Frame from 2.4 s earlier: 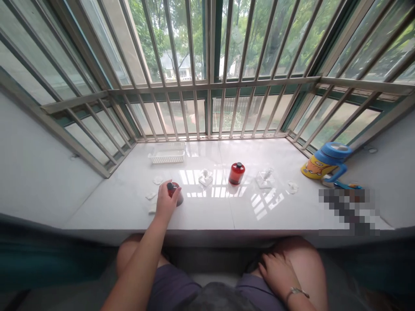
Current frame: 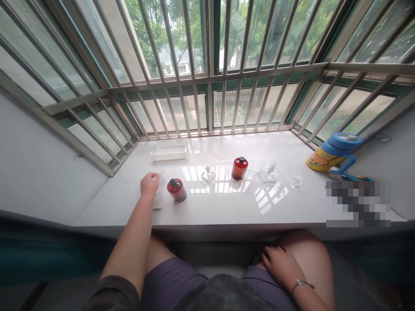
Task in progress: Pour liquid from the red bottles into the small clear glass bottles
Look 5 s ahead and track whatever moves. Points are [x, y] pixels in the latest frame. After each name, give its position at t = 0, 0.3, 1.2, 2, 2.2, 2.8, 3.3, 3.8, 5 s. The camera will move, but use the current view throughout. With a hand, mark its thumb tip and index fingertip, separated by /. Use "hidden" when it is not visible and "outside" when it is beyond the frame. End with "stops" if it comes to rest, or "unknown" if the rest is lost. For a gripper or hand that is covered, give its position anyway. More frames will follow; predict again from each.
round white cotton pad: [158, 176] [154, 183] [190, 217] [199, 200] [200, 195] [199, 186] [212, 190] [243, 186] [189, 207]
left hand: [159, 174]/[158, 177] [145, 185]/[149, 183] [193, 228]/[195, 218] [202, 213]/[203, 202] [203, 204]/[203, 195] [202, 195]/[202, 185] [221, 199]/[216, 191] [255, 195]/[248, 186] [195, 216]/[192, 206]
right hand: [264, 254]/[265, 258] [263, 255]/[263, 258] [254, 261]/[256, 262] [253, 260]/[255, 261] stops

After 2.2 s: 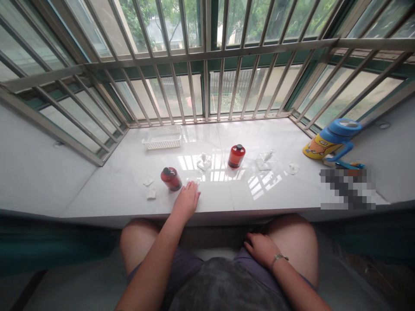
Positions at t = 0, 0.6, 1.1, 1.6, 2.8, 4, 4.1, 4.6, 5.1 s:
round white cotton pad: [195, 183] [194, 175] [207, 179] [239, 174] [185, 196] [243, 193] [227, 195] [230, 198] [233, 202]
left hand: [198, 192]/[198, 184] [197, 183]/[197, 174] [216, 187]/[211, 179] [250, 182]/[243, 174] [190, 204]/[187, 195] [251, 206]/[250, 194] [231, 205]/[228, 194] [190, 210]/[184, 201] [259, 205]/[253, 194]

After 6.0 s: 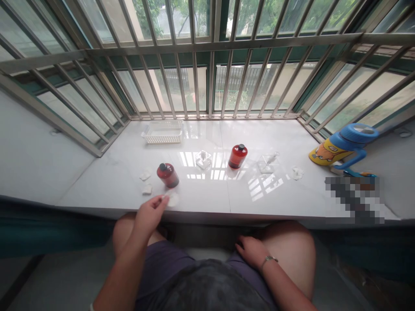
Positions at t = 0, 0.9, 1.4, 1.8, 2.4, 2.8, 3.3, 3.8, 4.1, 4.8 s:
red bottle: [168, 175] [184, 181] [209, 188] [209, 187] [210, 187] [227, 195] [232, 198] stops
black bottle cap: [163, 168] [180, 174] [209, 183] [208, 183] [209, 183] [227, 192] [231, 194] stops
round white cotton pad: [171, 199] [152, 163] stops
left hand: [169, 199]/[168, 198] [191, 176]/[187, 167] [219, 187]/[217, 178] [219, 188]/[216, 181] [221, 188]/[218, 183] [237, 199]/[230, 179] [238, 197]/[235, 182] [235, 199]/[236, 182] [237, 201]/[236, 182] [240, 200]/[237, 183]
right hand: [238, 245]/[239, 245] [237, 244]/[239, 244] [234, 247]/[234, 246] [231, 249]/[233, 247] [229, 252]/[234, 253] [220, 260]/[222, 263] [227, 195]/[231, 190] [230, 195]/[229, 194] [232, 196]/[229, 175] [241, 194]/[235, 179]

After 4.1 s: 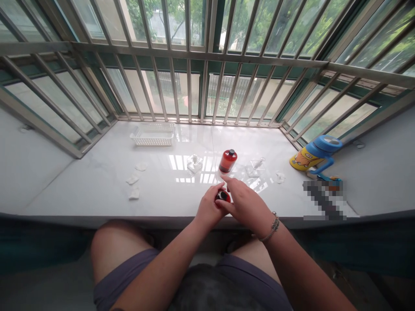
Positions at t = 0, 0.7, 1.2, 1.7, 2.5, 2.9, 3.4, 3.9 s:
red bottle: [222, 200] [222, 200] [223, 200] [224, 202] [223, 199] [222, 199] [223, 199] [232, 180]
black bottle cap: [222, 196] [224, 195] [224, 196] [225, 194] [225, 194] [225, 194] [253, 192] [263, 186]
left hand: [227, 205]/[227, 186] [230, 203]/[227, 187] [230, 202]/[227, 187] [230, 204]/[227, 192] [228, 201]/[227, 189] [225, 201]/[226, 187] [231, 203]/[226, 185] [240, 182]/[233, 171]
right hand: [223, 200]/[220, 179] [231, 197]/[226, 183] [224, 200]/[225, 181] [220, 203]/[220, 184] [221, 197]/[221, 185] [222, 198]/[219, 195] [244, 190]/[244, 187] [258, 186]/[259, 188]

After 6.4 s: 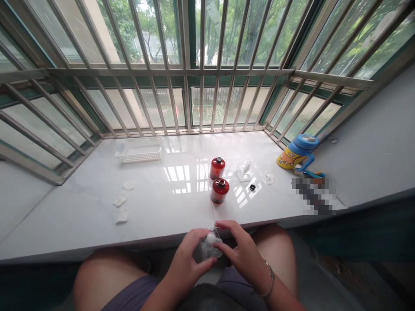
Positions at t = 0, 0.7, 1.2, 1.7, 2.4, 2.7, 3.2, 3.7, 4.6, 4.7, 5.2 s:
red bottle: [219, 191] [219, 191] [219, 191] [219, 191] [219, 191] [219, 191] [219, 191] [219, 192] [211, 205] stops
square clear glass bottle: [209, 247] [208, 245] [209, 247] [205, 243] [204, 243] [196, 234] [179, 212] [179, 211] [180, 219] stops
white spray pump top: [211, 238] [208, 237] [211, 241] [239, 222] [274, 179] [271, 183] stops
left hand: [213, 260]/[213, 236] [210, 258]/[204, 235] [207, 258]/[204, 234] [207, 255]/[200, 230] [205, 255]/[199, 231] [197, 245]/[189, 224] [184, 217]/[175, 203] [184, 217]/[175, 202] [187, 229]/[176, 206] [186, 231]/[176, 205] [186, 229]/[179, 202]
right hand: [220, 239]/[217, 224] [223, 252]/[214, 226] [209, 247]/[213, 220] [235, 224]/[243, 205] [272, 181]/[273, 176] [269, 184]/[269, 181] [238, 196]/[242, 184] [212, 198]/[221, 183] [212, 216]/[213, 194] [214, 214]/[214, 194] [204, 211]/[217, 194]

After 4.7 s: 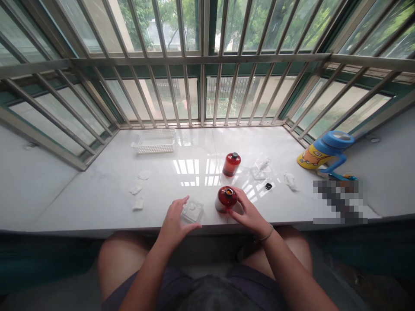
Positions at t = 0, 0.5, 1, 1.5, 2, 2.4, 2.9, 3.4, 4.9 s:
red bottle: [226, 200] [227, 199] [227, 205] [224, 209] [223, 212] stops
square clear glass bottle: [192, 211] [193, 210] [190, 214] [191, 211] [200, 216] [201, 217] [203, 219] stops
left hand: [198, 224]/[189, 198] [198, 222]/[192, 195] [198, 225]/[189, 201] [201, 219]/[187, 197] [207, 226]/[198, 201] [209, 228]/[200, 202] [210, 230]/[202, 204] [211, 231]/[203, 205] [214, 232]/[202, 207]
right hand: [228, 210]/[228, 189] [217, 205]/[230, 190] [220, 214]/[229, 193] [222, 220]/[228, 198] [229, 220]/[222, 198] [233, 220]/[220, 198] stops

